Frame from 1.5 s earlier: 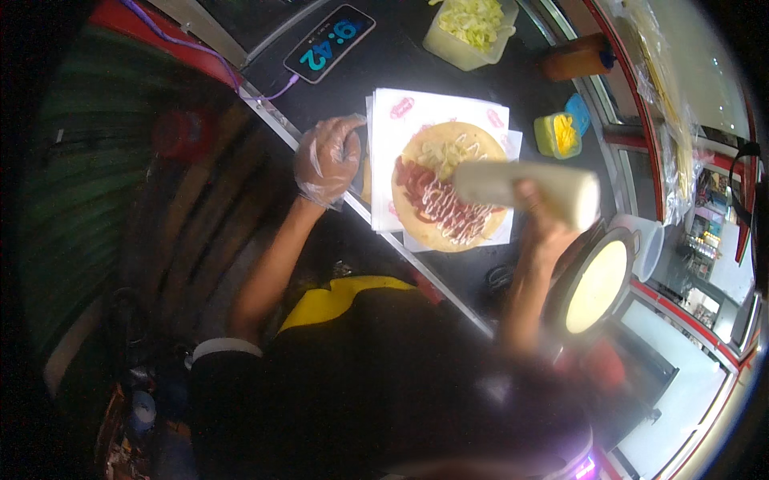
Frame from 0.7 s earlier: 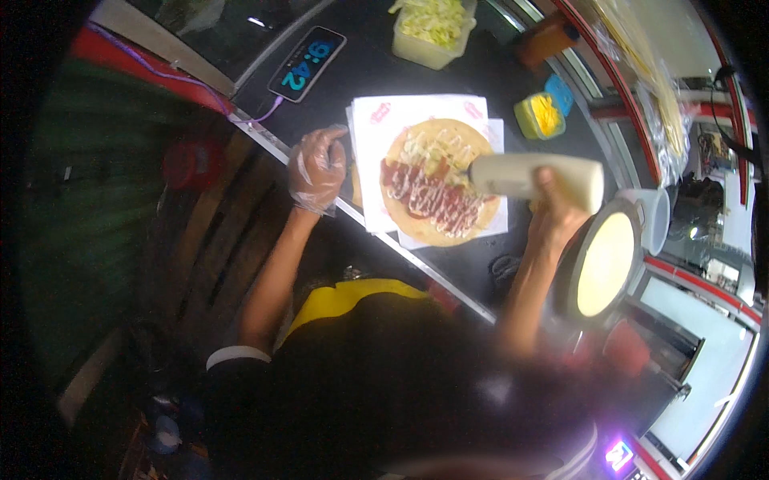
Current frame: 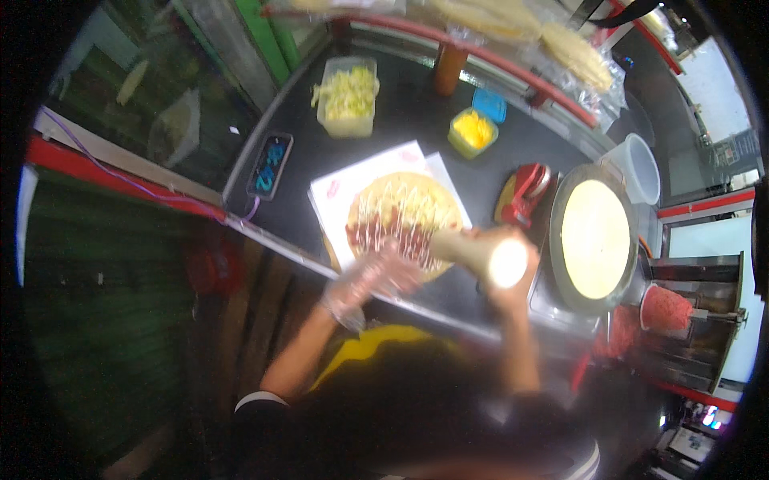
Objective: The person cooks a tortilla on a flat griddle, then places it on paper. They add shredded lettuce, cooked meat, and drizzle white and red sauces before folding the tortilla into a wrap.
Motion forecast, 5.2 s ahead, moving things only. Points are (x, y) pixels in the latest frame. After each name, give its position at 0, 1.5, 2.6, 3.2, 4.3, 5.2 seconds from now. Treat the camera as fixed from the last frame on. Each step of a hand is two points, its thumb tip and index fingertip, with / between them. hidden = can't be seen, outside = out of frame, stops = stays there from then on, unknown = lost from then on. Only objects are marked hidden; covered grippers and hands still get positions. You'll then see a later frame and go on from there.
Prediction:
white sauce squeeze bottle with blue cap: (481, 253) (447, 99) stops
orange sauce squeeze bottle with blue cap: (449, 66) (435, 58) (492, 241) (534, 249) (524, 201) (489, 219)
left hand: (402, 254)/(413, 265) (427, 56)/(420, 50) (301, 208)/(296, 197) (308, 209)/(306, 203) stops
right hand: (466, 264)/(479, 239) (464, 245)/(474, 224) (470, 246)/(504, 221) (517, 241)/(551, 226) (492, 197)/(538, 178) (458, 208)/(503, 175)

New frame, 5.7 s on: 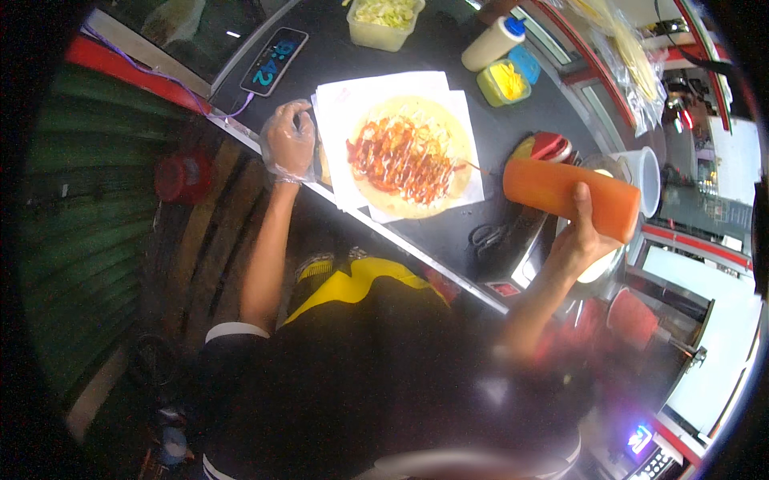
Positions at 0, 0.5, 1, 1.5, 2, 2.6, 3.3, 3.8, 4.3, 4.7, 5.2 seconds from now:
orange sauce squeeze bottle with blue cap: (571, 197) (526, 226) (450, 9) (463, 17) stops
metal tongs: hidden hidden (592, 294) (613, 292) (624, 223) (605, 225) (647, 275) (600, 269) (604, 290) (613, 302) hidden
plain tortilla: (600, 258) (600, 258) (600, 258) (600, 258) (621, 216) (583, 240) (602, 242) (595, 213) (601, 220) stops
left hand: (304, 113)/(306, 107) (435, 186)/(462, 225) (463, 9)/outside outside (631, 123)/(650, 103) (571, 233)/(583, 222) (593, 228)/(604, 218) (578, 228)/(587, 208) (555, 161)/(554, 146) (341, 131)/(338, 129) (345, 124)/(344, 132)
right hand: (561, 185)/(597, 179) (489, 243)/(531, 213) (585, 308)/(602, 308) (604, 312)/(608, 307) (632, 256)/(635, 236) (615, 254)/(608, 253) (642, 305)/(655, 286) (599, 299)/(614, 283) (595, 310)/(603, 303) (612, 297)/(619, 292) (527, 243)/(540, 229)

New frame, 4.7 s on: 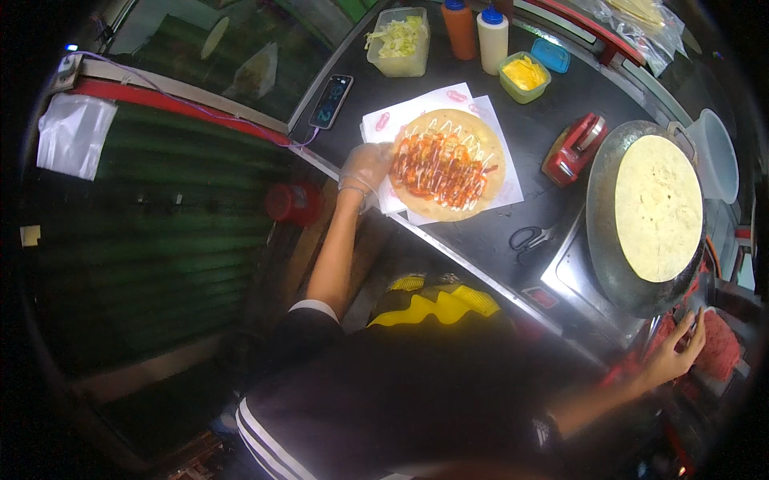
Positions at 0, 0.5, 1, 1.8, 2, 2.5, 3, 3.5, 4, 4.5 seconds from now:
red sauce squeeze bottle with green cap: hidden hidden hidden (479, 2) (462, 15) (430, 7) (413, 26) (609, 164) (465, 165) (487, 150)
metal tongs: (693, 326) hidden hidden hidden hidden (646, 338) stops
small green tub of margarine: (524, 77) (524, 77) (524, 77) (524, 77) (524, 77) (529, 82) (575, 90) stops
plastic container of shredded lettuce: (399, 42) (399, 42) (399, 42) (399, 42) (399, 42) (388, 32) (373, 34) stops
left hand: (389, 151)/(392, 151) (398, 146)/(403, 154) (402, 67)/(401, 62) outside outside (420, 9)/outside (410, 18)/(398, 8) (365, 111)/(347, 64) (331, 129)/(330, 120) (322, 136)/(322, 127)
right hand: (689, 316)/(699, 310) (543, 232)/(554, 212) (490, 185)/(496, 169) (476, 172)/(485, 156) (406, 93)/(433, 80) (489, 87)/(502, 83) (501, 99)/(512, 87) (608, 81)/(619, 83) (432, 158)/(463, 144) (439, 143)/(461, 134)

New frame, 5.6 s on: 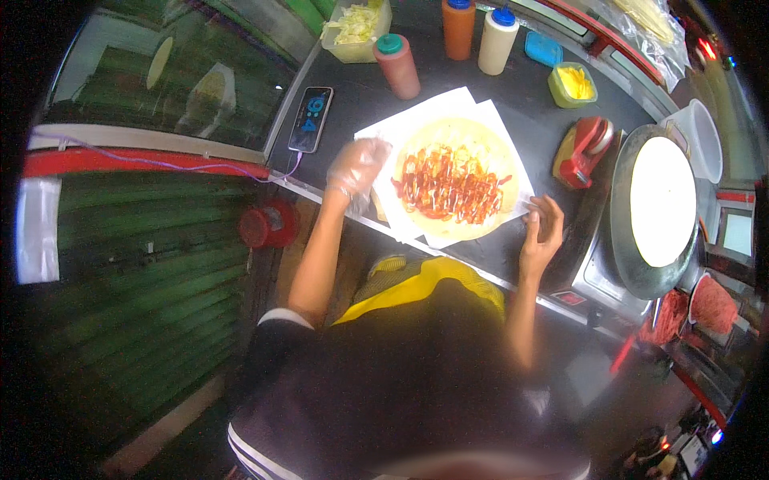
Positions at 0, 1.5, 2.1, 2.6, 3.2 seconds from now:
left hand: (392, 141)/(386, 146) (404, 175)/(403, 176) (404, 191)/(408, 172) (415, 174)/(401, 169) (448, 189)/(423, 166)
right hand: (531, 211)/(544, 196) (532, 198)/(531, 192) (522, 181)/(526, 172) (472, 111)/(486, 104) (462, 145)/(455, 125)

